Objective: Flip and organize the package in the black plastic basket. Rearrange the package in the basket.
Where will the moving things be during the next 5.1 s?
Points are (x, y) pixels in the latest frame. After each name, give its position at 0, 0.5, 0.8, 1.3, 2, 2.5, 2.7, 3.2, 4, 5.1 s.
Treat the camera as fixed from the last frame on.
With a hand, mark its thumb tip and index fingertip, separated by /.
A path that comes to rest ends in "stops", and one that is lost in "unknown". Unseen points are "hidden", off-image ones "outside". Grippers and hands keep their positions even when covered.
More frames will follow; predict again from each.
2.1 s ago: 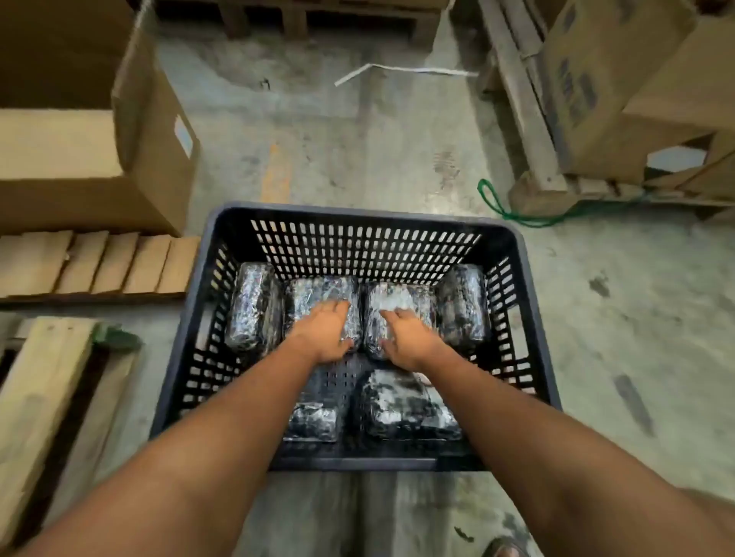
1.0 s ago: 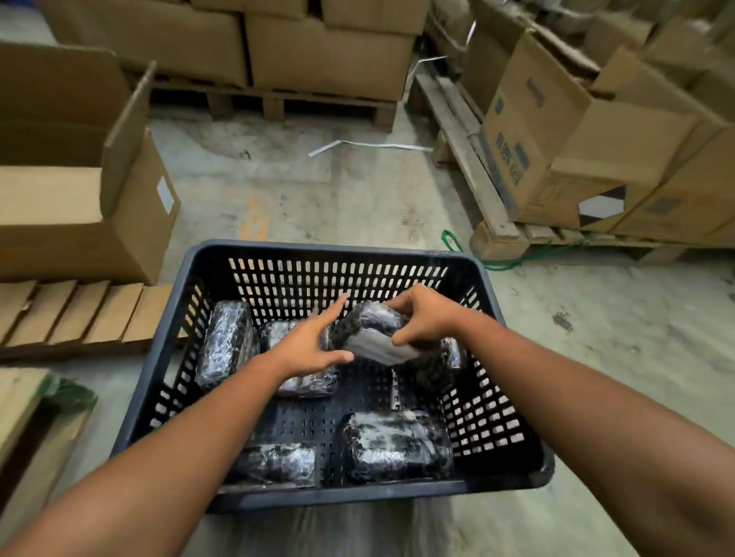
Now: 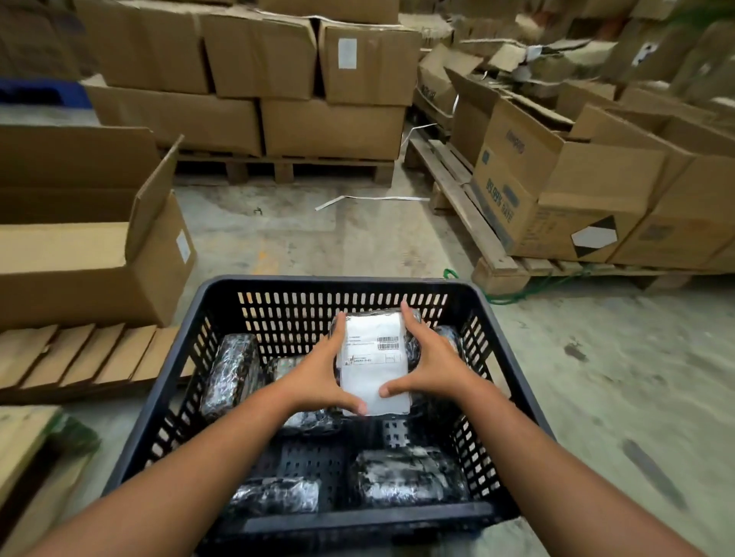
black plastic-wrapped package with white label: (374, 362) (381, 397) (382, 395) (384, 433) stops
black plastic-wrapped package with white label: (446, 342) (446, 342) (446, 342) (430, 365) (428, 340) (384, 315) (385, 330) (388, 370) (384, 379) (383, 414)
black plastic-wrapped package with white label: (407, 477) (407, 477) (407, 477) (407, 477) (407, 477) (407, 477) (407, 477) (407, 477) (407, 477) (402, 451)
left hand: (370, 412)/(342, 313) (362, 446)/(352, 349) (380, 451)/(363, 361) (375, 438)/(365, 363) (443, 412)/(427, 317) (372, 328)/(359, 253) (375, 330)/(354, 269) (390, 417)/(372, 334) (384, 410)/(365, 345) (373, 447)/(387, 424)
right hand: (378, 396)/(403, 300) (395, 418)/(400, 332) (391, 408)/(389, 371) (417, 370)/(446, 323) (430, 316)/(437, 303) (412, 308)/(427, 272) (391, 372)/(405, 291) (399, 412)/(409, 331) (404, 408)/(404, 331) (443, 474)/(417, 423)

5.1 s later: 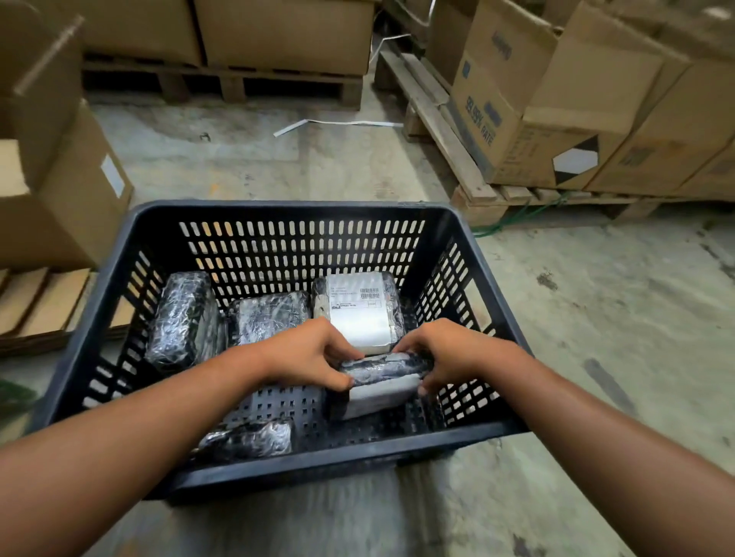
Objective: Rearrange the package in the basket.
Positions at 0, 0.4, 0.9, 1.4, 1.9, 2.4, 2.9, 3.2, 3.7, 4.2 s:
black plastic-wrapped package with white label: (379, 382) (388, 307) (358, 237) (371, 294) (363, 289) (358, 289) stops
black plastic-wrapped package with white label: (269, 322) (269, 322) (269, 322) (269, 322) (269, 322) (269, 322) (269, 322) (267, 330) (248, 321) (261, 293)
black plastic-wrapped package with white label: (185, 322) (185, 322) (185, 322) (185, 322) (185, 322) (185, 322) (185, 322) (164, 330) (172, 335) (176, 315)
left hand: (349, 380)/(363, 357) (354, 300)/(365, 247) (313, 196)/(321, 163) (348, 357)/(335, 254) (355, 344)/(325, 256) (349, 345)/(321, 249) (230, 358)/(225, 265) (188, 379)/(204, 280) (197, 374)/(203, 281) (237, 291)/(251, 229)
right hand: (421, 401)/(394, 354) (427, 267)/(410, 234) (384, 312)/(412, 176) (391, 349)/(405, 250) (368, 340)/(393, 252) (366, 335)/(391, 255) (256, 326)/(257, 282) (285, 378)/(241, 324) (273, 344)/(232, 313) (285, 286)/(270, 242)

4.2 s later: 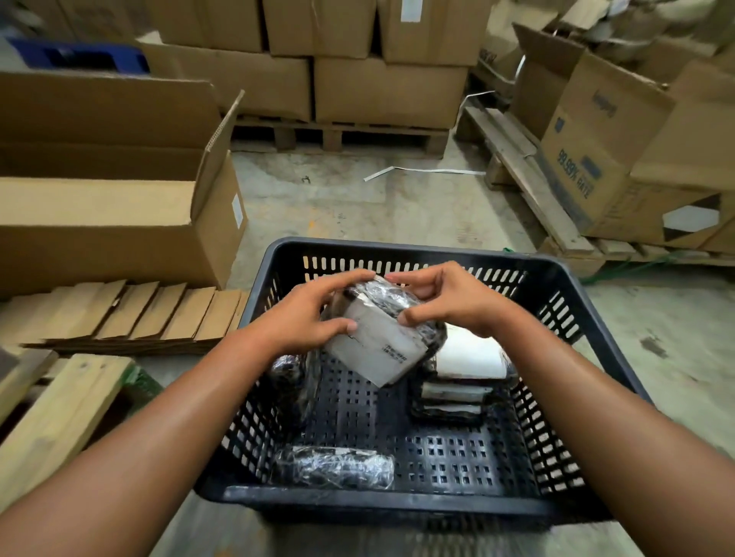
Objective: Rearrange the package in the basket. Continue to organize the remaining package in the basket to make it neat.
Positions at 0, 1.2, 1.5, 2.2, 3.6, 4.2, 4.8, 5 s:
black plastic-wrapped package with white label: (381, 330) (366, 338) (365, 362) (369, 362) (368, 400) stops
black plastic-wrapped package with white label: (292, 377) (292, 377) (292, 377) (292, 377) (321, 357) (364, 328) (363, 343) (365, 347)
left hand: (355, 325)/(375, 270) (335, 379)/(339, 308) (336, 395)/(340, 336) (340, 383)/(355, 351) (329, 310)/(335, 287) (344, 305)/(343, 263) (357, 370)/(327, 290) (353, 403)/(337, 297)
right hand: (401, 325)/(385, 283) (384, 392)/(381, 294) (380, 408)/(379, 335) (387, 390)/(404, 382) (337, 370)/(340, 341) (403, 289)/(395, 268) (369, 376)/(373, 290) (376, 384)/(377, 303)

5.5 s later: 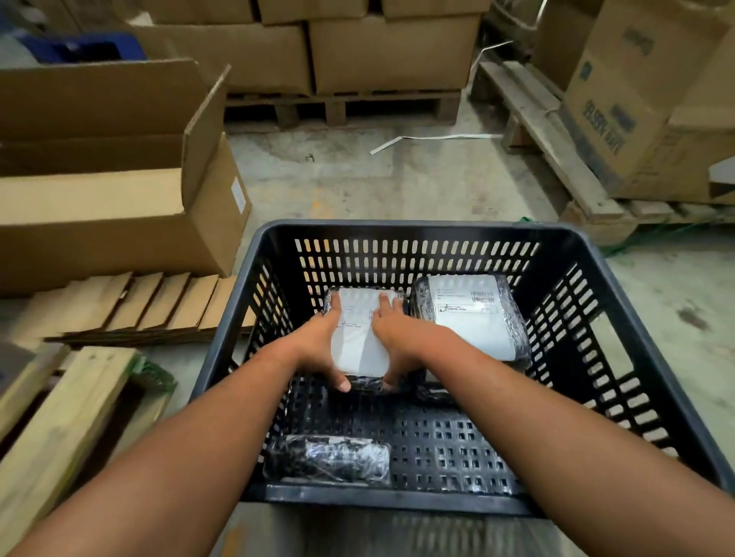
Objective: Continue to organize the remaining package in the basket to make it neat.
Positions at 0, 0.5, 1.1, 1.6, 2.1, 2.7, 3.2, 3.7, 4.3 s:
black plastic-wrapped package with white label: (363, 335) (363, 339) (366, 373) stops
black plastic-wrapped package with white label: (328, 461) (328, 461) (336, 455) (329, 394) (371, 297) (367, 309) (360, 314) (369, 314) (367, 310)
left hand: (346, 395)/(337, 299) (329, 378)/(342, 296) (295, 467)/(332, 436) (289, 391)/(326, 346) (340, 305)/(344, 190) (352, 372)/(323, 244) (344, 361)/(330, 270) (365, 367)/(338, 274) (357, 363)/(338, 270)
right hand: (391, 383)/(376, 308) (388, 383)/(368, 336) (381, 463)/(372, 438) (357, 392)/(358, 302) (395, 299)/(424, 201) (368, 311)/(379, 250) (366, 365)/(384, 282) (377, 368)/(396, 277) (370, 360)/(394, 273)

